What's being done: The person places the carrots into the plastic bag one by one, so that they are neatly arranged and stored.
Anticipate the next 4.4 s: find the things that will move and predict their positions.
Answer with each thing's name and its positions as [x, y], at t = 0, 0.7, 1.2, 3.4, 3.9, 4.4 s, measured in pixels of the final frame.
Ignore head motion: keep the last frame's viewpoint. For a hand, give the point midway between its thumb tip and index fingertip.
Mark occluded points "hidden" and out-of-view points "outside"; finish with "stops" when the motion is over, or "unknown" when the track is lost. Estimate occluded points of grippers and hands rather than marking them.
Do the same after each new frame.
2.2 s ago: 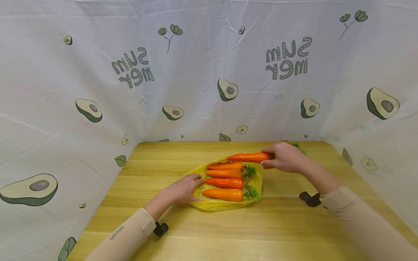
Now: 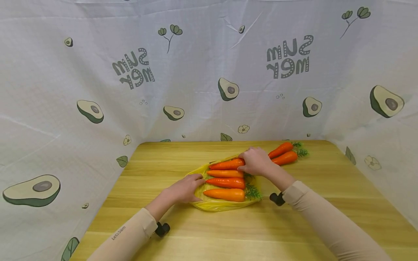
right hand: [246, 166] [245, 165] [254, 156] unknown

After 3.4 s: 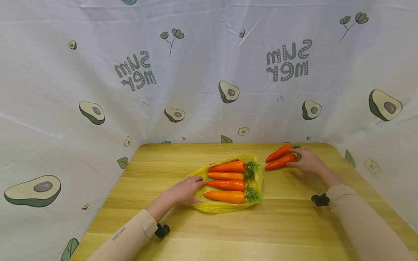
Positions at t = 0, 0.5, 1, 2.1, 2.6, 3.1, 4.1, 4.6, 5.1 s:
orange carrot with green top: hidden hidden [281, 162] [282, 164] [284, 162] [285, 160] [273, 157] [263, 158] [252, 161]

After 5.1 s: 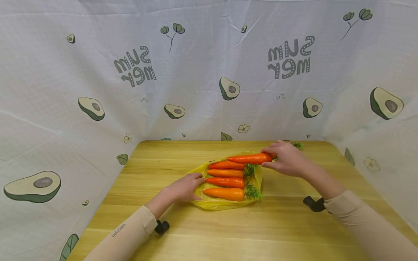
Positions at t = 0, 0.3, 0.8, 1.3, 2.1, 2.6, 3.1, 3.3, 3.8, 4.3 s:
orange carrot with green top: [252, 159] [245, 160] [234, 162] [226, 166] [227, 172] stops
right hand: [270, 161] [263, 162] [250, 163] [243, 168] [244, 174] [244, 172] [257, 156] [264, 152] [279, 146] [288, 145]

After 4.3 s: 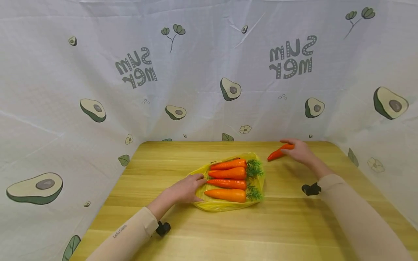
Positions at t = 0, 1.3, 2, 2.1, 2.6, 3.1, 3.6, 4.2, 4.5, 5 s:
orange carrot with green top: [281, 152] [276, 153] [278, 154] [278, 154] [278, 154] [279, 152] [279, 151] [273, 153] [270, 155] [264, 161]
right hand: [290, 146] [226, 185] [225, 186] [225, 186] [228, 183] [296, 154] [295, 153] [290, 155] [286, 157] [279, 163]

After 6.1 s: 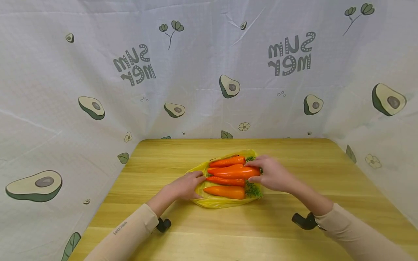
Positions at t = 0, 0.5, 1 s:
orange carrot with green top: [239, 173] [232, 179] hidden

